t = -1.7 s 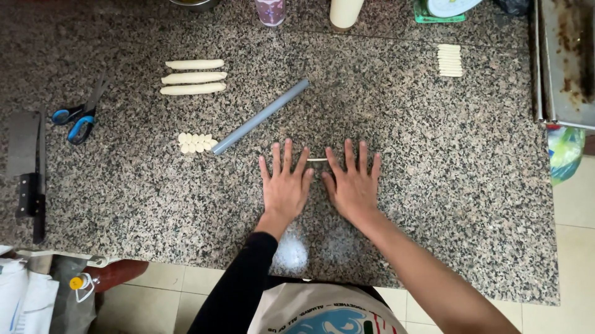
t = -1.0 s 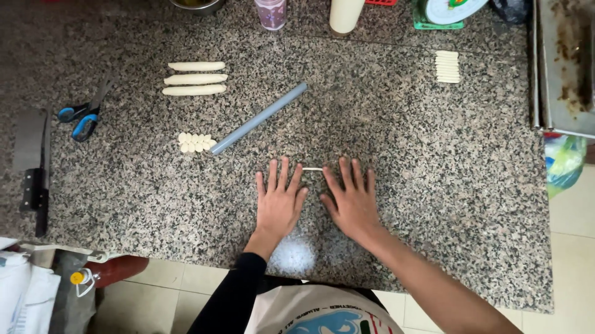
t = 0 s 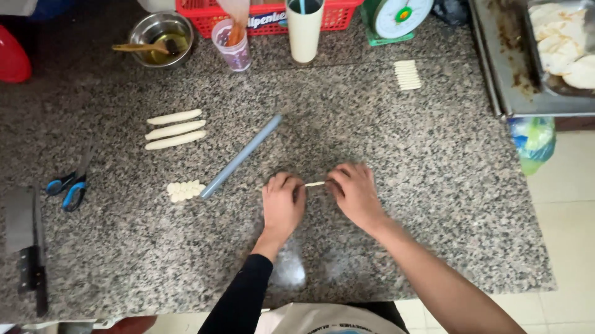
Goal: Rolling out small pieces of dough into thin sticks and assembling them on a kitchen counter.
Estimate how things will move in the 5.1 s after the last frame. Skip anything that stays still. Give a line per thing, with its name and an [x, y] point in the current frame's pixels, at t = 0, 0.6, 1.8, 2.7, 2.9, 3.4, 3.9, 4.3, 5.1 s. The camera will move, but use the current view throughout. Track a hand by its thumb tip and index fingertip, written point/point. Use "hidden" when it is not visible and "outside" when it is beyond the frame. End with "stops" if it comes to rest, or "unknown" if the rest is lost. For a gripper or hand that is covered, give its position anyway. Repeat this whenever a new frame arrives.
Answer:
thin dough stick: [315, 185] [411, 130] [407, 86] [418, 84] stops
left hand: [303, 187]/[301, 183] [395, 133]/[392, 132] [391, 93]/[392, 88] [382, 100]/[381, 88] [380, 105]/[375, 95] [301, 162]/[291, 137] [175, 193]/[177, 179] [180, 192]/[186, 169] [176, 197]/[172, 179]
right hand: [329, 186]/[330, 180] [421, 131]/[422, 129] [416, 89]/[417, 87] [427, 98]/[432, 79] [413, 107]/[411, 97] [318, 112]/[299, 117] [215, 188]/[213, 176] [206, 203]/[193, 187] [193, 195]/[194, 180]

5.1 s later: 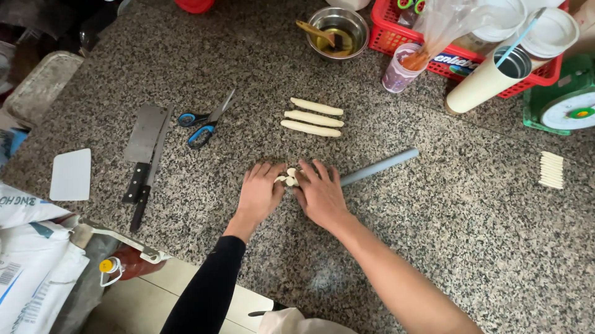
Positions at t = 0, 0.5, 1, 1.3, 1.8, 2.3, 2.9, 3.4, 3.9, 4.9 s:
small dough piece: hidden hidden [296, 176] [340, 192] [387, 214] [391, 218] stops
gray-blue rolling pin: [368, 171] [368, 171] [368, 171] [368, 171] [368, 171] [368, 171] [368, 171] [368, 171] [368, 171] [393, 221]
left hand: [279, 184]/[283, 166] [278, 181]/[280, 178] [292, 185]/[296, 167] [336, 199]/[339, 174] [381, 211]/[383, 197] [382, 215]/[384, 199] [383, 235]/[384, 212] [386, 230]/[383, 207] [383, 238]/[387, 211] [374, 226]/[385, 204]
right hand: [296, 190]/[299, 175] [296, 194]/[290, 179] [303, 184]/[304, 166] [343, 191]/[345, 178] [413, 214]/[411, 204] [392, 240]/[394, 217] [395, 236]/[398, 213] [391, 239]/[394, 214] [395, 238]/[395, 217] [402, 227]/[408, 207]

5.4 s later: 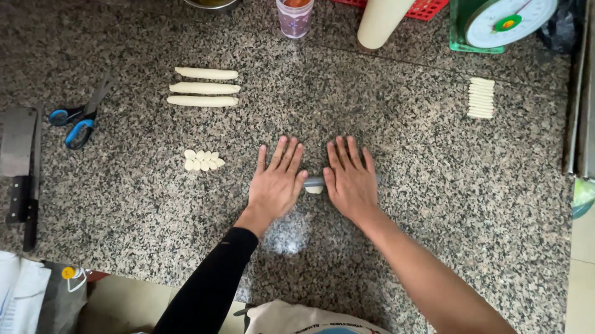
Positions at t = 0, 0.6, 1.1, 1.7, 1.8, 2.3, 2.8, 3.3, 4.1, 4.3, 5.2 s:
gray-blue rolling pin: [313, 182] [317, 172] [314, 183] [313, 192] [314, 194] [288, 176] [274, 166] stops
left hand: [304, 173]/[297, 144] [304, 165]/[294, 135] [299, 185]/[294, 167] [298, 183]/[294, 159] [300, 189]/[296, 164] [273, 193]/[273, 174] [313, 216]/[315, 189] [315, 197]/[313, 173] [315, 202]/[311, 179] [315, 205]/[311, 181] [316, 206]/[312, 188]
right hand: [328, 167]/[332, 142] [333, 147]/[338, 127] [330, 176]/[333, 162] [335, 181]/[339, 158] [335, 185]/[341, 160] [334, 197]/[335, 176] [330, 215]/[323, 193] [326, 194]/[324, 174] [323, 200]/[322, 182] [324, 204]/[322, 183] [324, 205]/[323, 185]

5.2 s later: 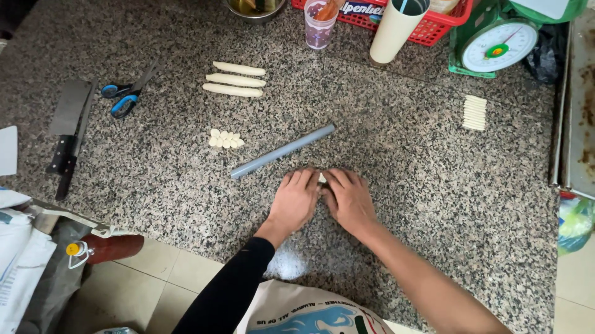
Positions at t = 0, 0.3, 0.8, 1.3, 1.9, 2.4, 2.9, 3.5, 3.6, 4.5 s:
small dough piece: [322, 177] [321, 175] [323, 174] [322, 176] [322, 179] [322, 181] [333, 197] [330, 192] stops
left hand: [318, 193]/[315, 177] [319, 199]/[316, 176] [318, 200]/[316, 177] [319, 200]/[317, 176] [319, 202]/[318, 179] [314, 184]/[315, 179] [324, 207]/[328, 189] [325, 216]/[327, 190] [327, 210]/[327, 184] [331, 205]/[328, 179]
right hand: [325, 192]/[326, 174] [324, 199]/[326, 181] [325, 200]/[327, 182] [325, 201]/[327, 181] [324, 203]/[326, 183] [326, 184]/[328, 178] [339, 214]/[341, 193] [333, 219]/[334, 194] [331, 210]/[336, 185] [334, 205]/[337, 180]

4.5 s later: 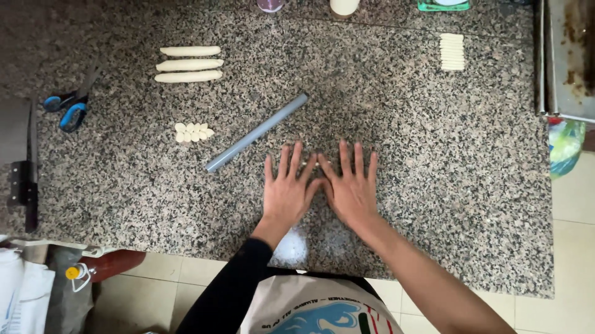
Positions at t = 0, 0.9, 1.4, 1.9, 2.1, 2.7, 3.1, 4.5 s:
left hand: [318, 181]/[310, 155] [322, 183]/[313, 156] [313, 188]/[309, 161] [320, 200]/[315, 172] [318, 175]/[310, 149] [309, 173]/[306, 147] [324, 192]/[317, 163] [316, 187]/[312, 160]
right hand: [322, 181]/[320, 155] [319, 183]/[318, 159] [325, 183]/[323, 159] [319, 203]/[319, 176] [319, 176]/[321, 153] [327, 177]/[328, 154] [322, 190]/[324, 163] [328, 188]/[328, 161]

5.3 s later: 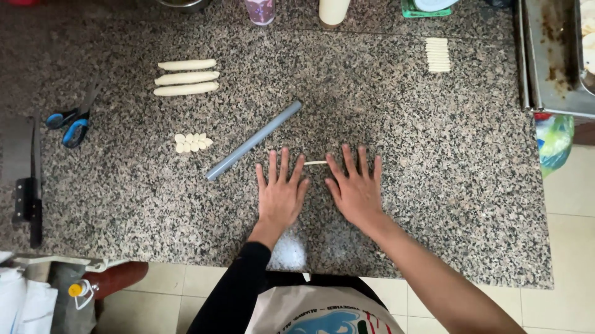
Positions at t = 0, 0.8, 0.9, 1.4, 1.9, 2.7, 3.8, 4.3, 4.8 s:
small dough piece: [316, 162] [322, 170] [322, 170] [387, 150] [438, 104] [427, 75] stops
left hand: [305, 180]/[300, 155] [309, 172]/[307, 167] [310, 172]/[307, 170] [370, 157]/[369, 152] [424, 107]/[422, 103] [414, 77]/[417, 72] [412, 78]/[417, 72] [410, 89]/[411, 73] [370, 148]/[360, 117]
right hand: [327, 180]/[328, 154] [335, 172]/[337, 167] [337, 171]/[337, 168] [403, 148]/[407, 144] [453, 107]/[457, 101] [440, 77]/[443, 73] [441, 80]/[442, 75] [450, 91]/[453, 76] [363, 105]/[332, 117]

